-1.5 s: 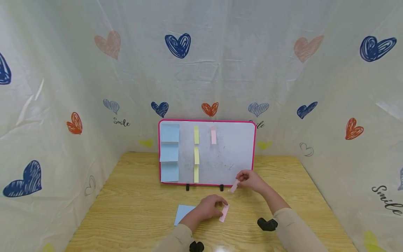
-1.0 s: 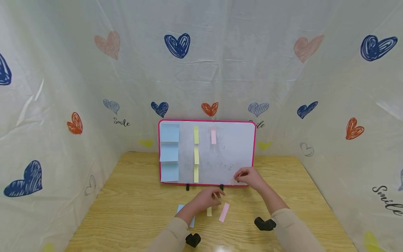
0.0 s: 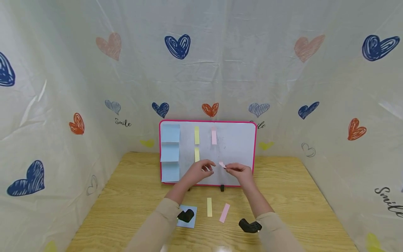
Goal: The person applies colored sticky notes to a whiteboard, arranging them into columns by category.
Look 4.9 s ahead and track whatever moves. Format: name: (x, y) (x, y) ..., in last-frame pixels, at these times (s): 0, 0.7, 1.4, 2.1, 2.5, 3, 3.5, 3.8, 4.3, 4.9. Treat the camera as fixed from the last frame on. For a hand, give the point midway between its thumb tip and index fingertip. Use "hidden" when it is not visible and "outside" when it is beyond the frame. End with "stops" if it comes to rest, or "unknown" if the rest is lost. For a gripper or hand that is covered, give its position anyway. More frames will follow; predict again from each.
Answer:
pink sticky note strip: (222, 165) (217, 157) (213, 156) stops
left hand: (213, 171) (207, 154) (208, 154) (208, 152) (208, 152) (209, 152) (210, 152) (212, 154) (214, 157) (214, 163)
right hand: (224, 169) (217, 162) (213, 161) (212, 161) (212, 164) (214, 167) (217, 169) (218, 172) (221, 175) (225, 180)

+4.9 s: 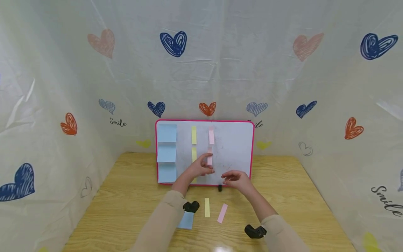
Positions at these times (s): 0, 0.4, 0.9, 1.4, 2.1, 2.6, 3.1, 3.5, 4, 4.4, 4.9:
left hand: (212, 163) (213, 172) (216, 187) (219, 200) (219, 215) (220, 217) (219, 217) (220, 216) (220, 215) (220, 215) (219, 218)
right hand: (222, 180) (223, 186) (224, 195) (225, 206) (223, 214) (223, 214) (222, 214) (222, 214) (222, 213) stops

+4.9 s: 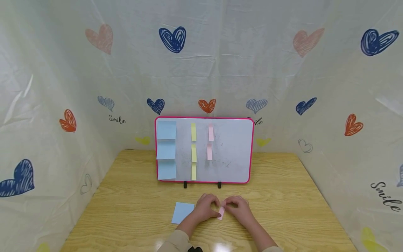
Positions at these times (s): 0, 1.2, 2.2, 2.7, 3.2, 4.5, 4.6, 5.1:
pink sticky note strip: (222, 209) (225, 199) (226, 198) (227, 195) (226, 194) (223, 192) (223, 189) (222, 180)
left hand: (218, 215) (222, 214) (222, 213) (222, 212) (222, 213) (221, 212) (221, 213) (219, 206)
right hand: (222, 207) (225, 198) (224, 198) (225, 195) (226, 192) (223, 187) (223, 185) (225, 181)

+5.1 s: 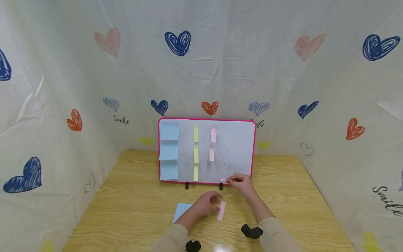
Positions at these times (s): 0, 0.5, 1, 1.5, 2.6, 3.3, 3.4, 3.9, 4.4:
pink sticky note strip: (224, 181) (221, 175) (217, 175) (213, 173) stops
left hand: (220, 207) (214, 196) (207, 181) (205, 174) (206, 172) stops
right hand: (226, 183) (223, 181) (217, 182) (212, 180) (209, 179) (209, 181) (210, 182) (211, 185) (214, 186)

